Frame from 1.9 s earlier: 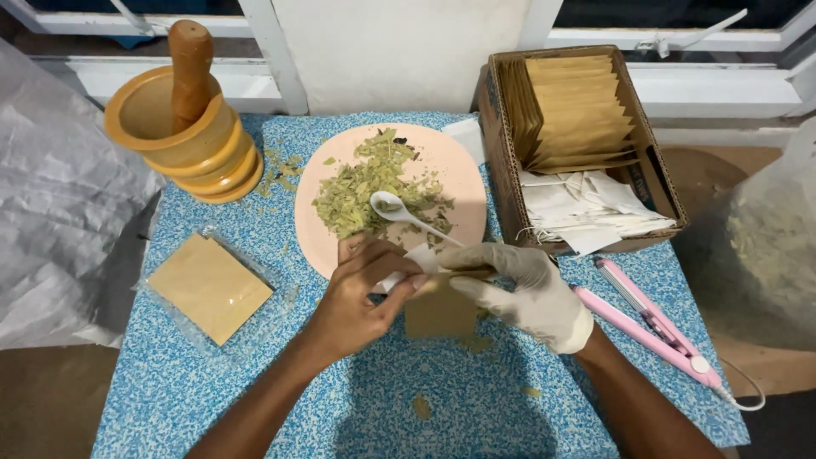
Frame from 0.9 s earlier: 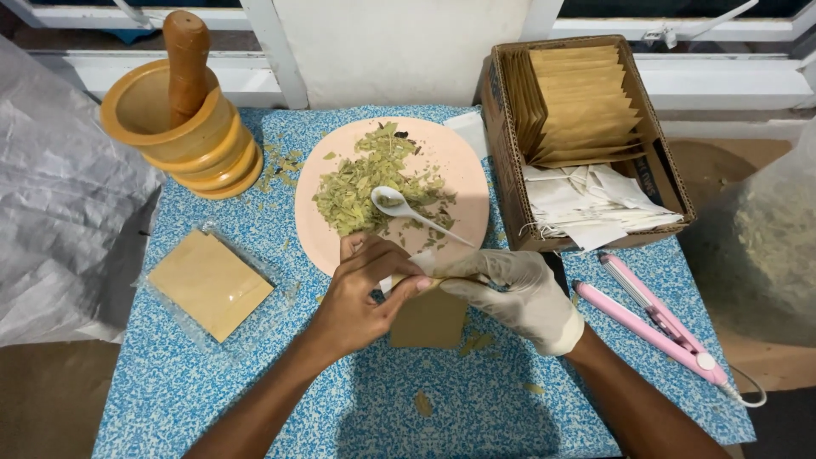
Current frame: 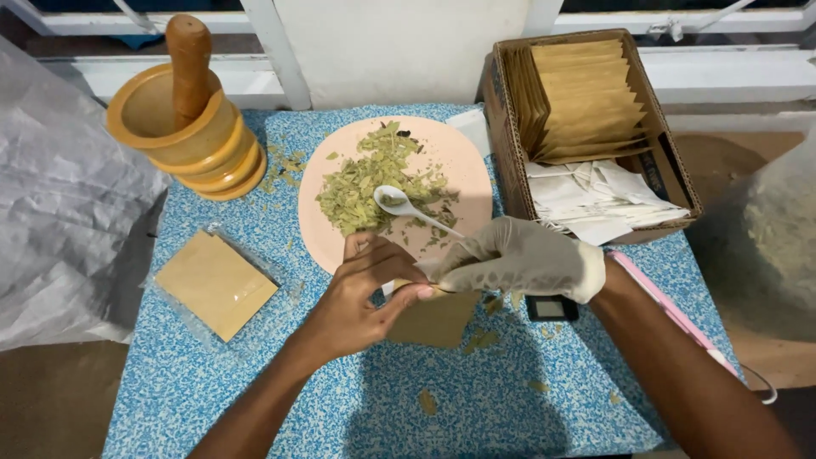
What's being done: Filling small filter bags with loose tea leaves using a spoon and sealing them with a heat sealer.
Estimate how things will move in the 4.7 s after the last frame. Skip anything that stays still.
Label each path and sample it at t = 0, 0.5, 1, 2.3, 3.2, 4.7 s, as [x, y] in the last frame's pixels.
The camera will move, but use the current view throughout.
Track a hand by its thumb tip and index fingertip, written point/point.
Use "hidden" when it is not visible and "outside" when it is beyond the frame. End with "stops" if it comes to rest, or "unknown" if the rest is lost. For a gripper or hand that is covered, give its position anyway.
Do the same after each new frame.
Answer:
brown kraft paper pouch: [433, 316] [452, 309] [421, 228] [408, 219] [432, 230] [425, 218]
filled white filter tea bag: [408, 277] [388, 280] [389, 260] [389, 276] [380, 261] [353, 249]
left hand: [428, 291]/[425, 289] [406, 269]/[407, 268] [417, 262]/[400, 255] [412, 264]/[409, 275] [386, 229]/[395, 236] [368, 227]/[386, 234]
right hand: [447, 286]/[434, 284] [478, 285]/[474, 291] [435, 256]/[453, 257] [414, 260]/[416, 246] [496, 245]/[484, 231] [471, 237]/[473, 211]

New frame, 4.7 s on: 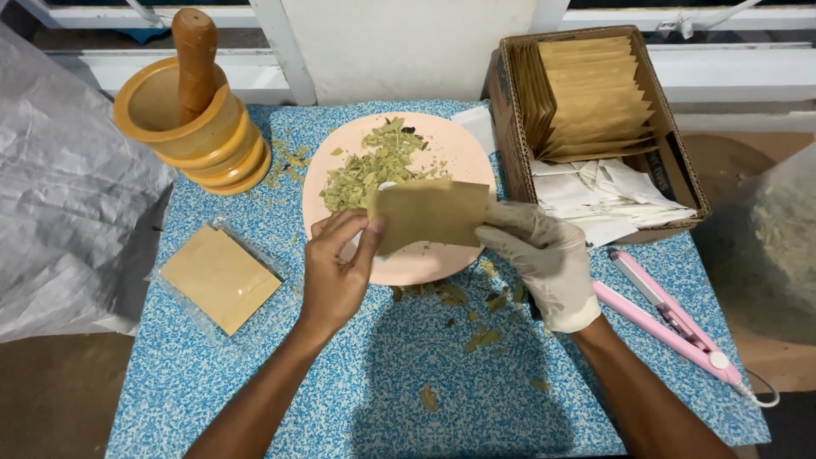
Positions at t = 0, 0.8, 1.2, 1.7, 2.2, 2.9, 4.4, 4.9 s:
brown kraft paper pouch: [430, 215] [436, 225] [442, 226] [446, 228] [441, 236] [438, 238] [452, 216] [423, 275]
filled white filter tea bag: [357, 245] [359, 247] [370, 241] [388, 228] [380, 212] [375, 216] [381, 205] [405, 212]
left hand: [373, 223]/[390, 231] [381, 226]/[395, 235] [388, 227]/[396, 240] [387, 227]/[397, 238] [375, 226]/[389, 220] [371, 218]/[382, 217] [381, 221]/[390, 225] [413, 251]/[409, 212]
right hand: [476, 235]/[478, 209] [487, 246]/[480, 223] [482, 236]/[471, 219] [495, 235]/[481, 228] [473, 243]/[461, 232] [493, 246]/[480, 233] [512, 266]/[484, 255] [494, 267]/[460, 267]

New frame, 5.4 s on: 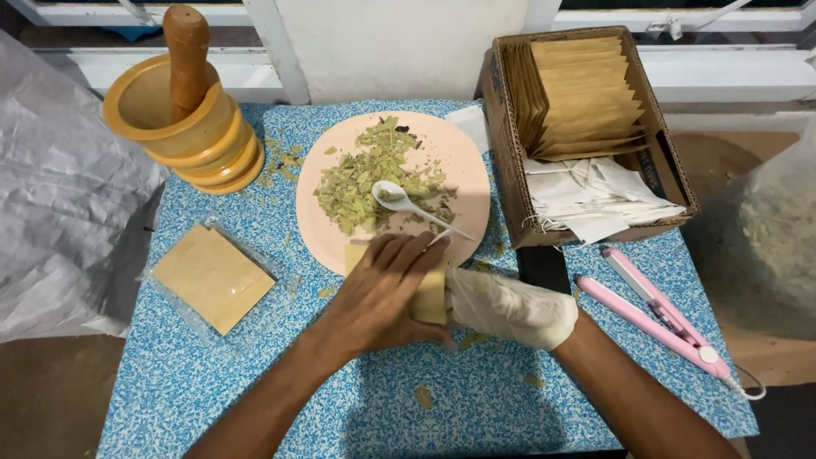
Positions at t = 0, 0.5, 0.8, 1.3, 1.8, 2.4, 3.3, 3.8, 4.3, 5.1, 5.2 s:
brown kraft paper pouch: [398, 280] [383, 268] [398, 286] [377, 263] [375, 257] [371, 256] [369, 257] [370, 259] [369, 264] [393, 287] [395, 287]
filled white filter tea bag: [435, 237] [420, 224] [414, 223] [405, 221] [450, 238] [442, 246] [440, 249] [431, 253] [426, 264] [434, 293] [435, 294]
left hand: [448, 346]/[450, 243] [444, 313]/[429, 230] [445, 340]/[452, 262] [439, 298]/[414, 230] [438, 281]/[399, 225] [434, 279]/[392, 217] [427, 281]/[395, 216] [432, 287]/[405, 221] [430, 310]/[409, 228] [437, 343]/[432, 262] [435, 341]/[434, 263]
right hand: [458, 276]/[444, 279] [463, 261]/[464, 261] [439, 258]/[450, 220] [475, 231]/[483, 219] [452, 245]/[460, 231] [422, 261]/[440, 235] [429, 263]/[442, 241] [437, 267]/[446, 248] [445, 327]/[433, 266] [469, 261]/[465, 247] [485, 274]/[478, 236]

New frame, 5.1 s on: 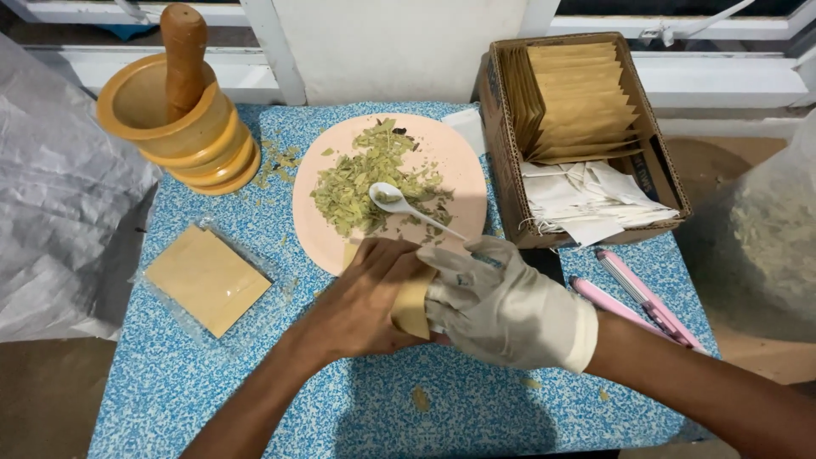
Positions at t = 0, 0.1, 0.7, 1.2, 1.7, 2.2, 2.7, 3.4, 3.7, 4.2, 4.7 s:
brown kraft paper pouch: [391, 289] [394, 290] [403, 296] [405, 294] [406, 291] [394, 274] [384, 256] [419, 239] [422, 249] [429, 266] [418, 282]
left hand: [436, 346]/[431, 264] [434, 344]/[433, 266] [457, 353]/[443, 275] [459, 357]/[438, 280] [465, 356]/[441, 271] [451, 336]/[428, 239] [444, 297]/[408, 207] [413, 245]/[401, 225] [413, 239]/[407, 230] [412, 239]/[408, 253] [405, 237]/[409, 249]
right hand: [468, 264]/[464, 250] [484, 277]/[477, 239] [470, 312]/[463, 246] [491, 285]/[487, 261] [457, 312]/[440, 316] [457, 290]/[443, 297] [397, 284]/[392, 258] [406, 284]/[416, 248] [389, 289]/[404, 265] [418, 256]/[427, 248] [425, 251]/[436, 246]

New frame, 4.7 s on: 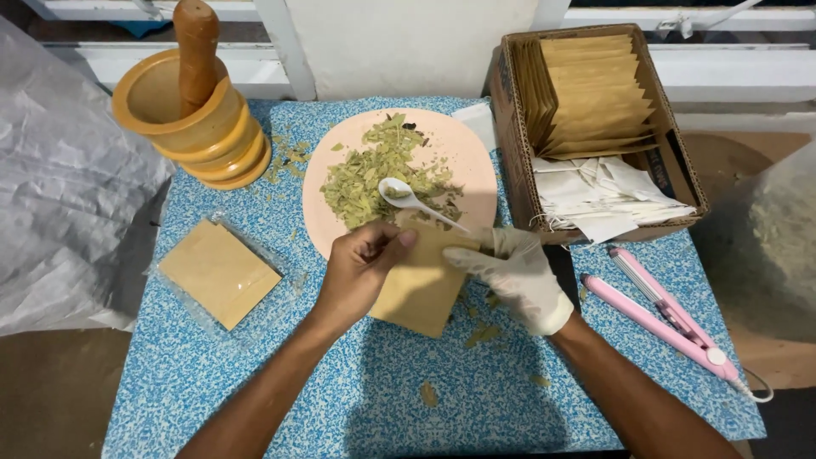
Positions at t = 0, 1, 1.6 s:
brown kraft paper pouch: [423, 279] [420, 261] [428, 254]
left hand: [411, 235]/[414, 247] [410, 236]/[410, 233] [400, 236]/[411, 229]
right hand: [431, 248]/[442, 244] [462, 264]/[463, 252] [608, 309]/[651, 254]

